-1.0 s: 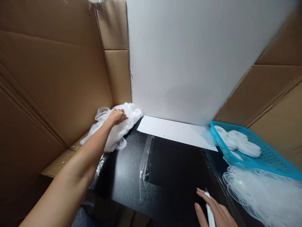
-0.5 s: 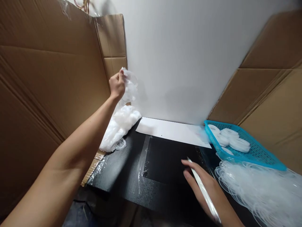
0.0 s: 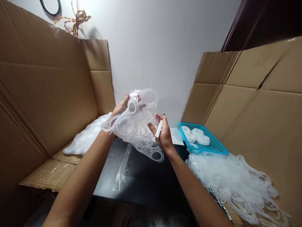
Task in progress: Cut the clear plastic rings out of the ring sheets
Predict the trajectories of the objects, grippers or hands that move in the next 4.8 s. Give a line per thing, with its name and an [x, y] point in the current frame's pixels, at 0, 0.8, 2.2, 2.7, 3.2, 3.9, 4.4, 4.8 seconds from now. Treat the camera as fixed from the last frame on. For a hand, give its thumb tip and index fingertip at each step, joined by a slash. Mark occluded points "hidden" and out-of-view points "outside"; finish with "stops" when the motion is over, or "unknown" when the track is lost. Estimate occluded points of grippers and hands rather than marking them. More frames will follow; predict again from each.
clear plastic ring sheet: [137, 125] [150, 137] [151, 133] [152, 161] [151, 158] [143, 150] stops
white pen-shaped craft knife: [159, 128] [165, 124] [181, 159] [184, 194] [164, 137] [157, 134] [182, 167] [182, 168]
left hand: [131, 90]/[139, 96] [142, 121]/[140, 123] [129, 130]/[129, 133] [118, 161]/[121, 166] [134, 135]/[132, 136] [134, 139]/[132, 132] [162, 183]/[165, 175] [163, 182]/[166, 175]
right hand: [149, 123]/[155, 116] [157, 118]/[159, 118] [171, 142]/[169, 144] [171, 184]/[169, 177] [161, 137]/[161, 136] [156, 133]/[154, 130] [172, 167]/[170, 168] [171, 168]/[170, 170]

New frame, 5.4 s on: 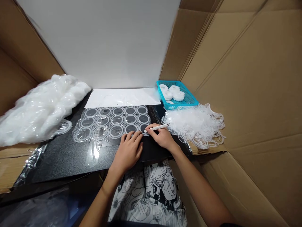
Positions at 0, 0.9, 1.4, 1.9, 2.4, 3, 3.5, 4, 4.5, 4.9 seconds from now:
white pen-shaped craft knife: [157, 128] [152, 138] [157, 127] [157, 127] [150, 137] [149, 122] [141, 126] [142, 127] [142, 127] [137, 142]
left hand: [142, 143]/[145, 135] [142, 143]/[144, 134] [141, 143]/[144, 136] [142, 143]/[145, 135] [142, 144]/[145, 136] [136, 145]/[139, 138] [129, 147]/[131, 138] stops
right hand: [147, 129]/[146, 131] [145, 133]/[141, 132] [146, 130]/[143, 131] [145, 130]/[144, 132] [146, 131]/[141, 128] [139, 120]/[136, 122] [129, 131]/[127, 132] [129, 131]/[128, 133] [129, 131]/[128, 132] [131, 135]/[126, 133]

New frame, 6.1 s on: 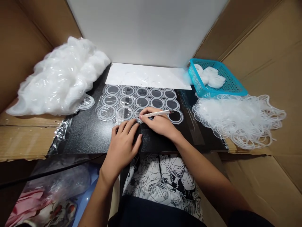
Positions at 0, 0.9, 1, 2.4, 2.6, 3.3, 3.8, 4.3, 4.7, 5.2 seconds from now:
white pen-shaped craft knife: [156, 113] [155, 111] [156, 111] [136, 106] [134, 105] [132, 112] [158, 89] [115, 102] [114, 104] [115, 104]
left hand: [140, 134]/[142, 125] [140, 133]/[141, 124] [141, 133]/[141, 124] [120, 128]/[120, 121] [120, 128]/[121, 121] [120, 128]/[121, 118] [121, 128]/[121, 120] [97, 125]/[101, 120] [100, 126]/[103, 119] [100, 126]/[103, 119]
right hand: [141, 116]/[140, 119] [141, 115]/[141, 118] [141, 115]/[141, 118] [122, 112]/[122, 115] [121, 113]/[120, 116] [120, 116]/[118, 118] [152, 88]/[148, 87] [101, 111]/[100, 114] stops

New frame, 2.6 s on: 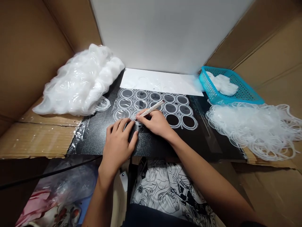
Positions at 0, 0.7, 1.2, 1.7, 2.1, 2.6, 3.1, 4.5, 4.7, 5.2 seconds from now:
white pen-shaped craft knife: [151, 109] [148, 116] [174, 94] [132, 105] [130, 107] [131, 107] [131, 109] [130, 109] [130, 109] [129, 112]
left hand: [136, 131]/[136, 123] [136, 131]/[136, 121] [136, 131]/[136, 122] [114, 127]/[117, 122] [117, 128]/[119, 121] stops
right hand: [137, 116]/[136, 119] [137, 119]/[133, 120] [169, 92]/[164, 92] [118, 113]/[116, 116] [117, 115]/[116, 118] stops

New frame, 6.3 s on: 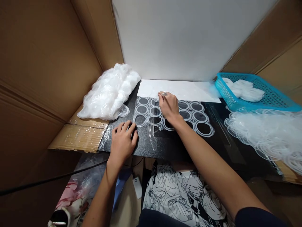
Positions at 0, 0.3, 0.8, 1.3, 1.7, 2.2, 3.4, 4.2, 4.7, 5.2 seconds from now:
white pen-shaped craft knife: [165, 100] [187, 89] [172, 95] [160, 100] [151, 104] [151, 104] [152, 107] [155, 87] [169, 105] [170, 120]
small clear plastic film scrap: [158, 98] [168, 98] hidden hidden hidden hidden hidden hidden hidden hidden
left hand: [135, 131]/[137, 126] [135, 131]/[136, 126] [135, 131]/[135, 125] [133, 124]/[133, 121] [136, 122]/[138, 116] [136, 123]/[141, 115] [140, 122]/[143, 116] [142, 124]/[143, 118] [159, 127]/[159, 121] [159, 126]/[159, 118]
right hand: [160, 94]/[156, 97] [171, 93]/[168, 96] unknown

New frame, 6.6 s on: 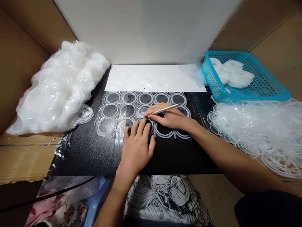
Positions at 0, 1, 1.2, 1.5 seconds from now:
white pen-shaped craft knife: [164, 110] [161, 85] [160, 80] [181, 101]
left hand: [152, 134]/[151, 124] [152, 135]/[151, 125] [151, 135]/[150, 128] [174, 138]/[171, 124]

